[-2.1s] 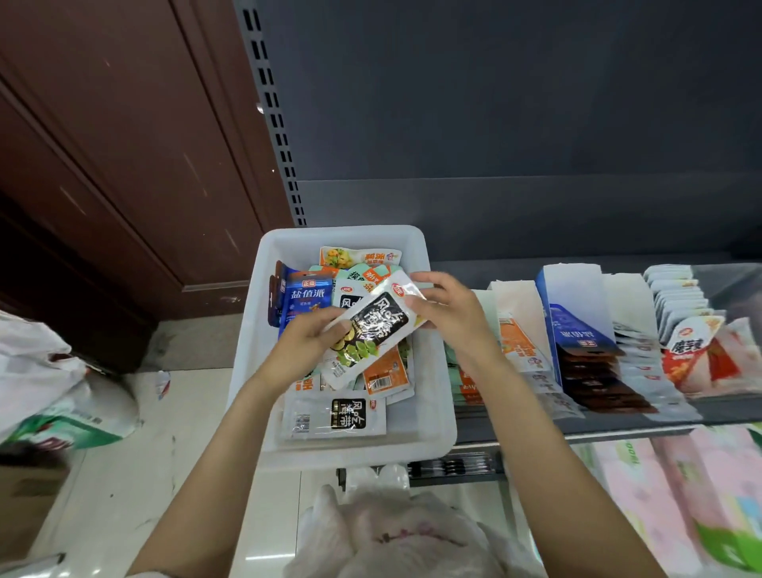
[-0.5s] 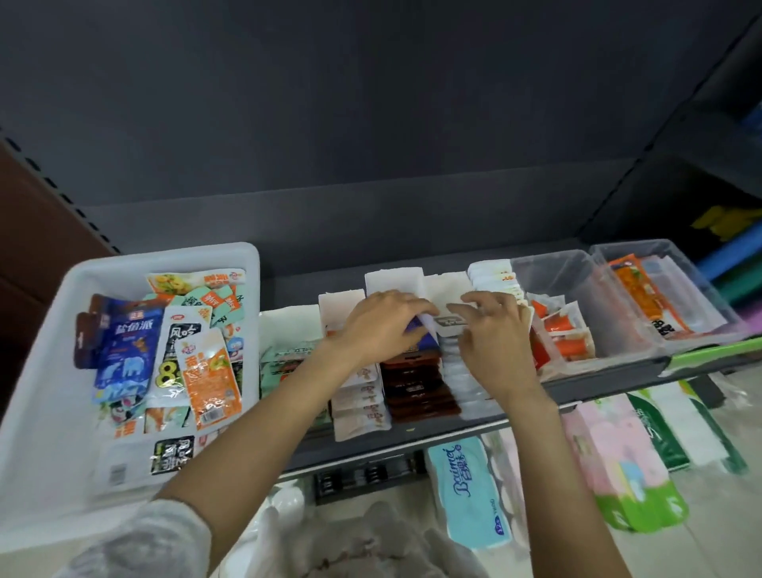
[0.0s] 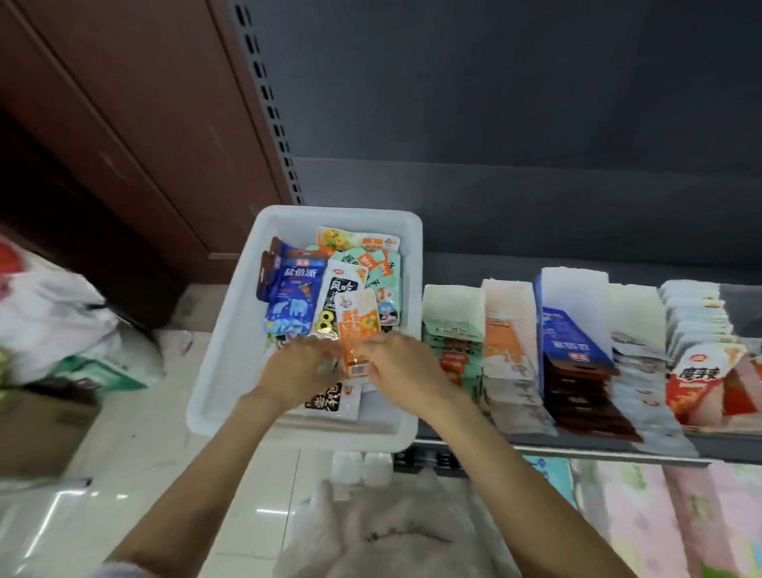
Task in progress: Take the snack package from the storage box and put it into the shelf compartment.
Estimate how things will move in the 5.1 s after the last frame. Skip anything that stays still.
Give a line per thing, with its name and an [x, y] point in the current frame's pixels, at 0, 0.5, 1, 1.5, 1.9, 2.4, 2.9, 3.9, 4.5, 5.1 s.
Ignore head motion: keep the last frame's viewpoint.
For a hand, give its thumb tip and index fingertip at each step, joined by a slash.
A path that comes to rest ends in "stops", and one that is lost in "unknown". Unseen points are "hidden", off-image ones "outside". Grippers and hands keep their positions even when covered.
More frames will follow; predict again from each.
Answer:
white and black kelp snack packet: [324, 400] [312, 397] [311, 350] [379, 321] [452, 325] [725, 338] [631, 333] hidden hidden hidden
orange and white snack packet: [358, 331] [358, 331] [358, 331] [358, 331] [358, 331] [358, 331] [358, 331] [375, 302] [367, 298] [554, 320]
left hand: [342, 370]/[341, 354] [318, 406]/[333, 369] [326, 325]/[332, 316] [376, 339]/[386, 305] [455, 324]/[461, 316] [680, 318]/[686, 314] [597, 323]/[625, 309] [346, 330]/[342, 288] [348, 306]/[346, 283] [517, 301]/[520, 293]
right hand: [370, 358]/[351, 347] [356, 368]/[335, 339] [370, 317]/[371, 291] [421, 302]/[410, 302] [502, 305]/[500, 293] outside [659, 348]/[635, 337] [350, 326]/[375, 296] [390, 288]/[387, 268] [585, 332]/[597, 333]

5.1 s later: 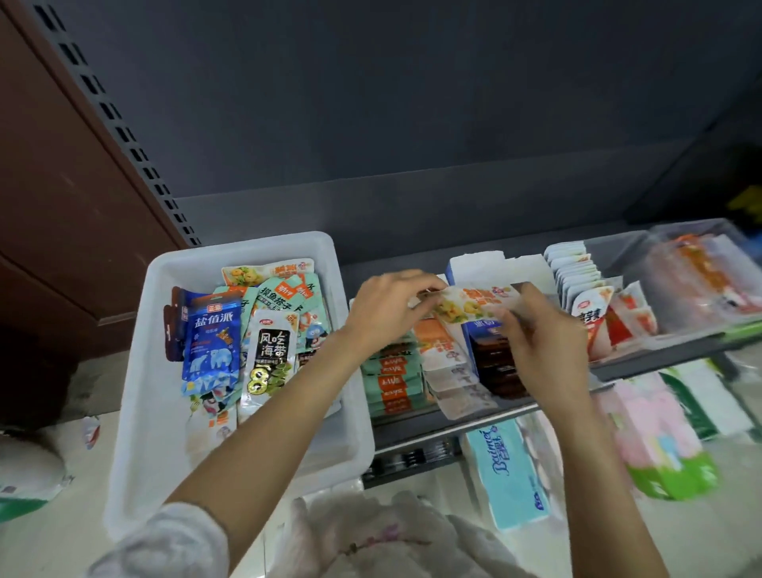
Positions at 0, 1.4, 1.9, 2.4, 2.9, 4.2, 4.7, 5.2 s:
white and black kelp snack packet: [270, 361] [270, 362] [306, 365] [601, 318] [577, 270] hidden hidden hidden
white and black kelp snack packet: hidden hidden hidden [300, 370] [300, 370] [300, 370] [290, 387] [256, 393]
left hand: [441, 295]/[442, 286] [269, 360]/[251, 333] [310, 356]/[321, 324] [524, 286]/[533, 265] [532, 300]/[524, 299] [257, 372]/[249, 340] [260, 374]/[258, 364] [232, 384]/[249, 366]
right hand: [503, 308]/[513, 307] [285, 365]/[291, 335] [351, 342]/[359, 331] [648, 334]/[653, 329] [618, 267]/[612, 251] [292, 384]/[314, 339] [261, 419]/[280, 386] [280, 376]/[304, 321]

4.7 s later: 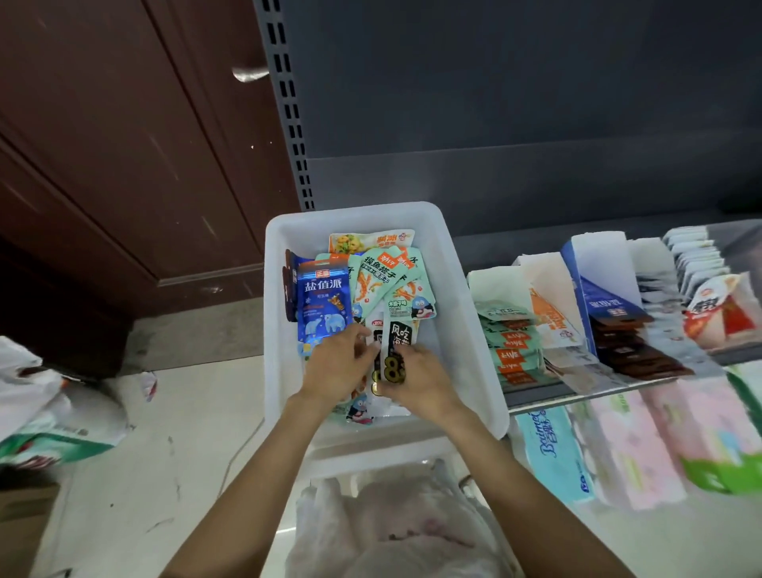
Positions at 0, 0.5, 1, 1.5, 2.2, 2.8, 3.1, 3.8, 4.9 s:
white and black kelp snack packet: [395, 355] [380, 357] [599, 289] [737, 250] [692, 254] hidden hidden hidden hidden
mint green snack packet: [379, 279] [379, 279] [379, 279] [379, 279] [379, 279] [379, 279] [379, 279] [394, 297] [500, 314]
left hand: [377, 339]/[370, 331] [366, 346]/[383, 330] [541, 267]/[554, 243] [663, 282]/[658, 267] [666, 263]/[652, 264] [365, 328]/[345, 302] [363, 314]/[341, 281] [386, 327]/[380, 282] [479, 307]/[465, 260]
right hand: [377, 383]/[389, 353] [412, 342]/[429, 290] [652, 299]/[656, 289] outside [717, 253]/[692, 232] [415, 319]/[399, 297] [364, 282]/[374, 253] [396, 294]/[407, 270] [516, 305]/[492, 293]

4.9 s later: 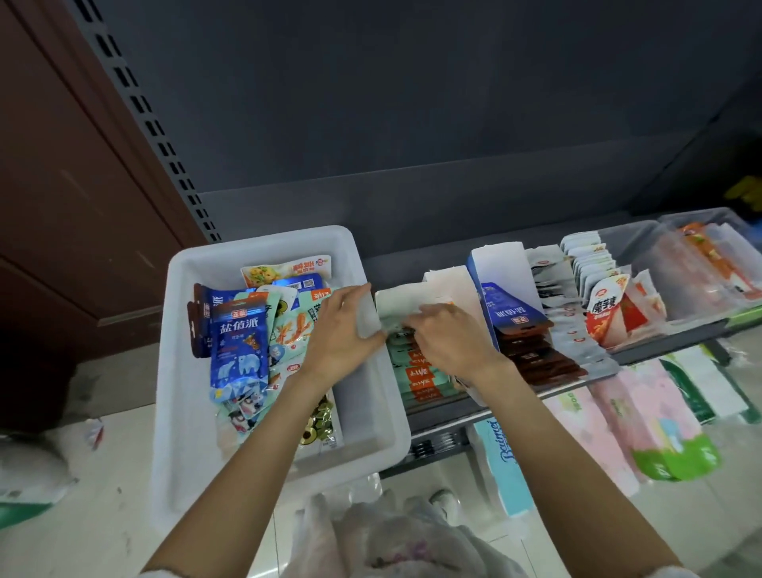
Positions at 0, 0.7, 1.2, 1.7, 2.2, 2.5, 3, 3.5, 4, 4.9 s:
mint green snack packet: [294, 335] [294, 335] [313, 347] [410, 310] [403, 302] [401, 313] hidden hidden hidden hidden
blue snack packet with brown top: [239, 344] [239, 344] [239, 344] [239, 344] [239, 344] [239, 344] [239, 344] [249, 330] [267, 343] [407, 314]
left hand: [382, 327]/[368, 281] [279, 347]/[259, 312] [292, 339]/[298, 324] [333, 322]/[326, 297] [392, 339]/[367, 293] [392, 338]/[366, 291] [304, 319]/[292, 292] [273, 353]/[259, 317] [261, 337]/[251, 318] [356, 293]/[362, 278]
right hand: [417, 322]/[398, 311] [302, 343]/[297, 295] [316, 329]/[313, 295] [431, 309]/[435, 302] [435, 292]/[415, 278] [425, 306]/[407, 301] [368, 303]/[352, 282] [297, 353]/[299, 320] [280, 333]/[292, 298] [438, 305]/[435, 298]

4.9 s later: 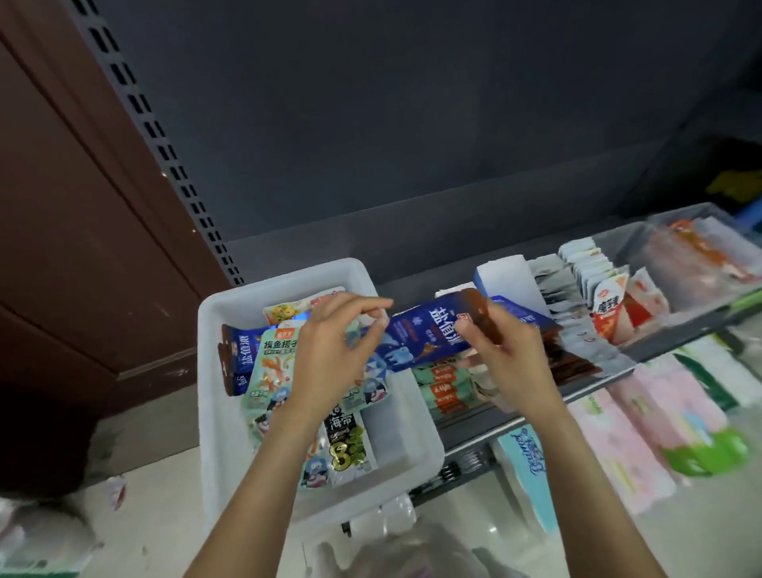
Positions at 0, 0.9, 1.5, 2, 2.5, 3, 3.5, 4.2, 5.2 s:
blue snack packet with brown top: [432, 330] [523, 307] hidden hidden hidden hidden hidden hidden hidden
mint green snack packet: [274, 367] [274, 367] [274, 367] [274, 367] [285, 359] [290, 385] [497, 306] [427, 335] hidden
mint green snack packet: [369, 369] [369, 369] [369, 369] [369, 369] [369, 369] [369, 369] [369, 369] [369, 369] [353, 370]
left hand: [385, 315]/[389, 302] [504, 327]/[485, 292] [478, 320]/[474, 298] [280, 395]/[262, 375] [298, 369]/[260, 338] [291, 386]/[289, 361] [397, 335]/[389, 309] [408, 351]/[409, 344] [335, 370]/[349, 351]
right hand: [460, 319]/[457, 313] [540, 286]/[523, 281] [546, 307]/[517, 294] [343, 391]/[328, 378] [318, 401]/[317, 365] [320, 362]/[332, 315] [513, 320]/[513, 321] [443, 325]/[431, 316] [372, 360]/[380, 303]

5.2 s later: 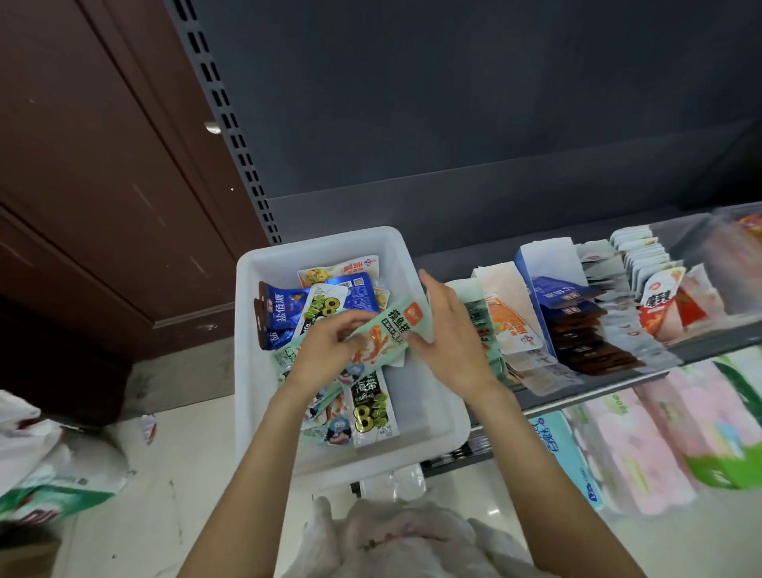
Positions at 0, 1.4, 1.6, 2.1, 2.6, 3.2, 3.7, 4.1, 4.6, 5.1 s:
white and black kelp snack packet: [352, 344] [352, 344] [356, 340] [362, 336] [385, 353] [683, 333] [715, 225] [616, 261] hidden hidden
left hand: [366, 335]/[382, 317] [371, 325]/[369, 313] [346, 352]/[339, 322] [345, 337]/[349, 326] [341, 337]/[345, 336] [554, 317]/[552, 301] [612, 286]/[602, 265] [606, 273]/[601, 270] [606, 260]/[595, 255] [387, 378]/[335, 356]
right hand: [404, 329]/[417, 273] [432, 303]/[414, 290] [380, 351]/[363, 317] [379, 329]/[381, 324] [423, 329]/[418, 326] [746, 354]/[750, 345] outside/[752, 218] [627, 246]/[593, 246] [644, 254]/[622, 243] [428, 364]/[395, 353]

